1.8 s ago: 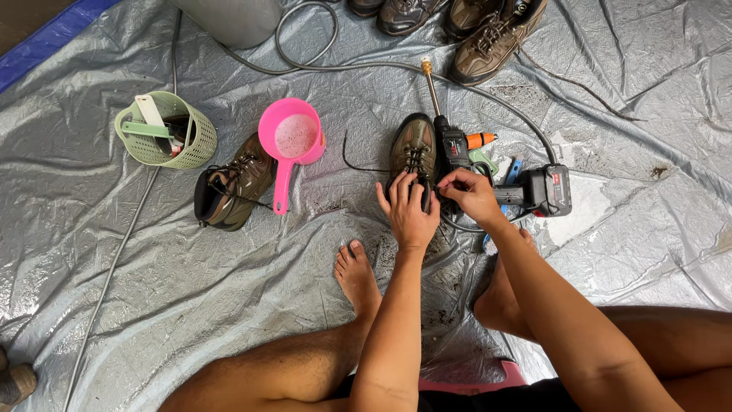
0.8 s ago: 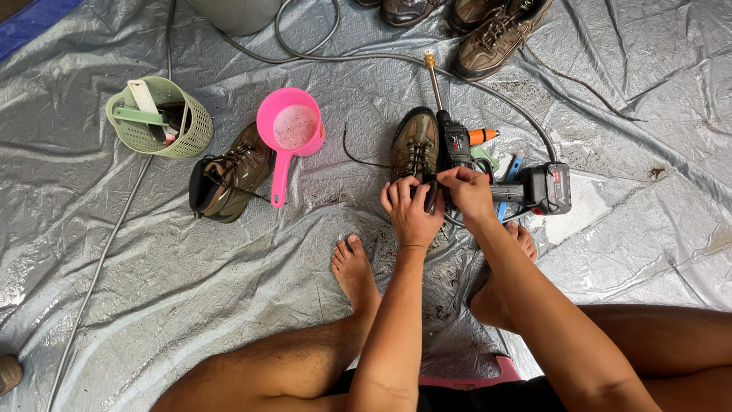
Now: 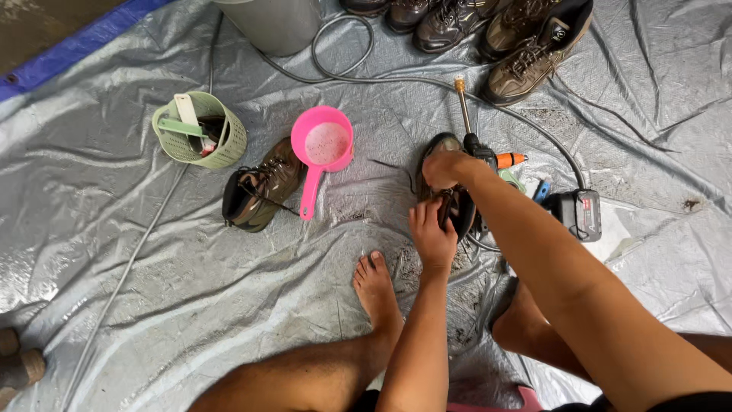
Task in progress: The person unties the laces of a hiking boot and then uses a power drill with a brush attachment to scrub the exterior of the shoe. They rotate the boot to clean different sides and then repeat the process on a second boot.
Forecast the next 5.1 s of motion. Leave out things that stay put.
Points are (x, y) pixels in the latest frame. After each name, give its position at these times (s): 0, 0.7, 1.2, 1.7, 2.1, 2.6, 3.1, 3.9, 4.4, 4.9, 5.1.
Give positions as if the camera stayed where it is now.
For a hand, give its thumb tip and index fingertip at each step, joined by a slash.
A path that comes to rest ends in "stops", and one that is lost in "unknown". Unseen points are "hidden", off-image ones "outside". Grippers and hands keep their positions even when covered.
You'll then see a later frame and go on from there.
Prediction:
brown and olive hiking boot: (444, 187) (440, 189) (441, 184) (443, 185) (437, 186) (429, 186) (419, 189) (428, 192) (420, 183) (441, 167) (438, 170)
left hand: (445, 215)/(441, 202) (452, 212)/(458, 208) (453, 215)/(452, 212) (454, 219)/(451, 213) (439, 219)/(437, 214) (431, 219)/(427, 215) (421, 222)/(413, 217) (425, 227)/(413, 216) (401, 197)/(403, 195) (416, 199)/(419, 192) (415, 203)/(420, 197)
right hand: (432, 179)/(438, 187) (442, 191)/(446, 188) (451, 163)/(450, 155) (454, 159)/(453, 153) (452, 156)/(455, 152) (453, 185)/(450, 182) (449, 197)/(444, 193) (454, 197)/(454, 203) (450, 185)/(455, 189) (460, 193)/(458, 190) (457, 189)/(453, 187)

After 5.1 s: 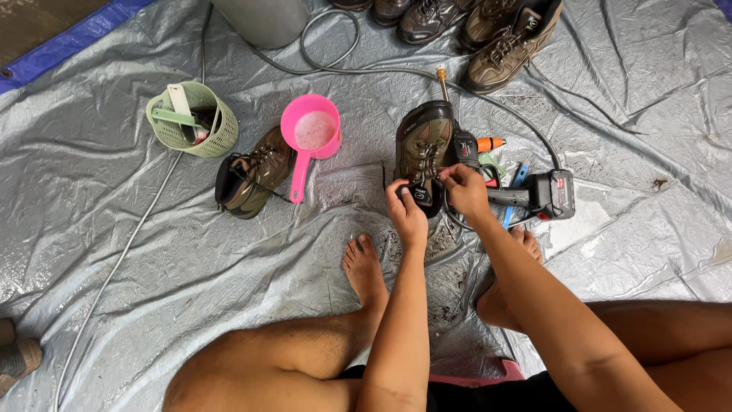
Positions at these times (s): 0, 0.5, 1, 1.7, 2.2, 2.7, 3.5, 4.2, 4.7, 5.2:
brown and olive hiking boot: (423, 158) (419, 156) (417, 152) (435, 150) (434, 146) (426, 151) (428, 150) stops
left hand: (402, 189)/(406, 183) (396, 187)/(401, 181) (424, 182)/(399, 178) (426, 178)/(412, 174) (410, 179)/(411, 172) (399, 181)/(401, 173) (402, 179)/(410, 165) stops
right hand: (441, 177)/(438, 175) (434, 173)/(431, 171) (432, 181)/(428, 178) (432, 190)/(431, 187) (432, 179)/(427, 159) (440, 185)/(447, 179) (441, 184)/(446, 174) (435, 186)/(434, 174) (441, 177)/(439, 176) (441, 181)/(443, 177)

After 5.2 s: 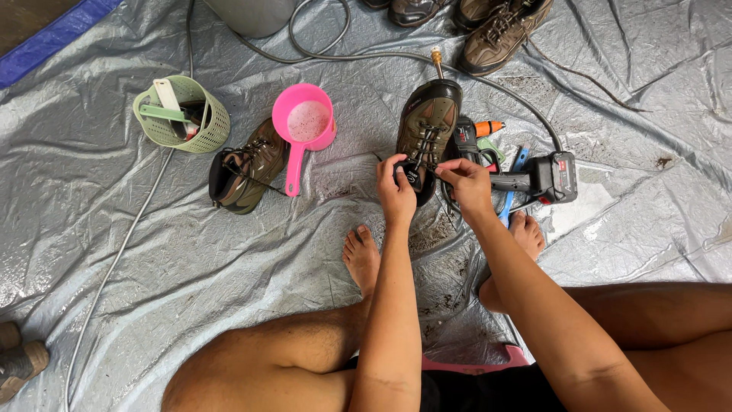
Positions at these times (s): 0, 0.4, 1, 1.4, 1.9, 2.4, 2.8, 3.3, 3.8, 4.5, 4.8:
brown and olive hiking boot: (427, 140) (423, 137) (426, 138) (429, 137) (426, 134) (423, 131) (426, 136) (422, 134) (414, 131) (408, 133) (417, 137)
left hand: (398, 169)/(405, 155) (400, 170)/(406, 155) (431, 180)/(411, 160) (438, 181)/(414, 161) (444, 178)/(418, 160) (419, 166)/(410, 140) (420, 175)/(411, 144) (420, 174)/(409, 145) (418, 164)/(401, 139) (421, 162)/(387, 140) (432, 166)/(397, 145)
right hand: (437, 170)/(439, 165) (440, 166)/(438, 163) (441, 169)/(437, 166) (438, 168)/(441, 175) (438, 165)/(438, 164) (438, 167)/(446, 156) (457, 150)/(453, 152) (439, 159)/(435, 160) (437, 158)/(432, 156) (433, 160)/(432, 160) (445, 164)/(443, 166)

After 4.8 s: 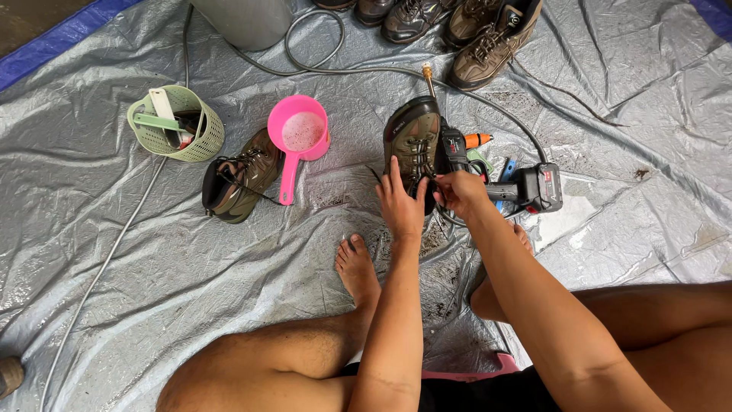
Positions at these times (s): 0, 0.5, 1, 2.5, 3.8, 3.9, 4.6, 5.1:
brown and olive hiking boot: (412, 150) (405, 152) (406, 148) (401, 142) (408, 144) (408, 143) (405, 143) (396, 150)
left hand: (427, 178)/(393, 157) (423, 185)/(388, 162) (421, 179)/(386, 157) (414, 149)/(409, 141) (410, 152)/(405, 143) (412, 151)/(408, 142) (406, 135)/(408, 140) (375, 146)/(374, 124)
right hand: (438, 176)/(436, 178) (430, 183)/(427, 181) (432, 176)/(435, 171) (491, 131)/(477, 125) (419, 141)/(424, 129) (421, 143)/(424, 132) (413, 144)/(422, 126) (407, 151)/(405, 145)

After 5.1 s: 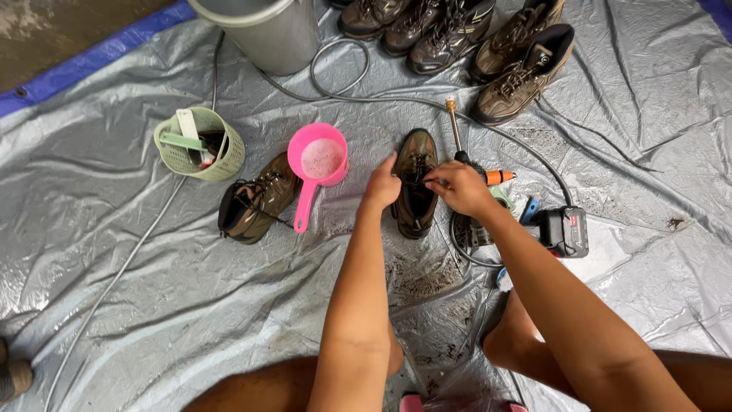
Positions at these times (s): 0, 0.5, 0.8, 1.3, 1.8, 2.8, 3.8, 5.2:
brown and olive hiking boot: (415, 181) (415, 183) (416, 181) (420, 180) (413, 184) (421, 168) (430, 172) (421, 177)
left hand: (394, 175)/(394, 152) (396, 187)/(399, 183) (394, 152)/(390, 145) (370, 150)/(368, 143) (364, 184)/(368, 176) (392, 169)/(396, 164) (428, 168)/(428, 169) (422, 172)/(420, 166)
right hand: (427, 184)/(425, 178) (420, 196)/(437, 196) (412, 195)/(416, 182) (397, 171)/(397, 160) (410, 181)/(411, 175) (404, 168)/(417, 165) (438, 175)/(441, 170) (429, 191)/(429, 162)

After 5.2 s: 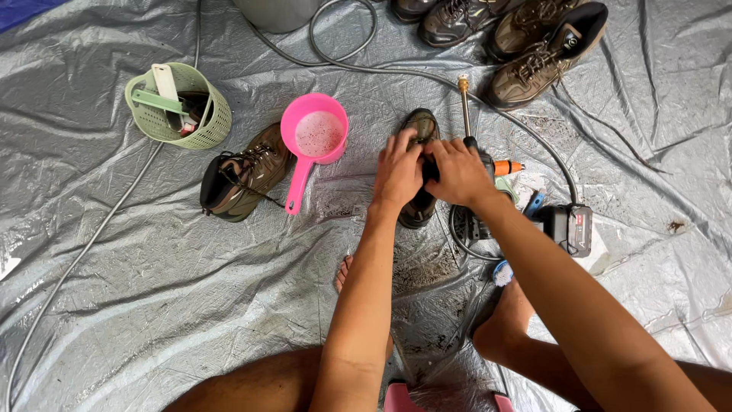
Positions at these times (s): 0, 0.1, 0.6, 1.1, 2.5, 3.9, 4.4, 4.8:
brown and olive hiking boot: (419, 167) (419, 167) (410, 156) (408, 159) (364, 2) (418, 49) (448, 35) outside
black cordless pressure washer gun: (484, 168) (484, 168) (484, 168) (481, 180) (517, 261) (520, 278) (540, 264) (664, 323)
left hand: (421, 163)/(420, 156) (425, 157)/(425, 151) (401, 148)/(400, 140) (389, 202)/(426, 216) (321, 39)/(354, 40) (363, 95)/(417, 76) (383, 91)/(436, 71) (356, 62)/(391, 20)
right hand: (427, 184)/(430, 152) (425, 174)/(435, 150) (467, 175)/(478, 159) (496, 237)/(498, 208) (483, 259)/(500, 217) (486, 274)/(495, 253) (496, 265)/(499, 246) (526, 275)/(535, 272)

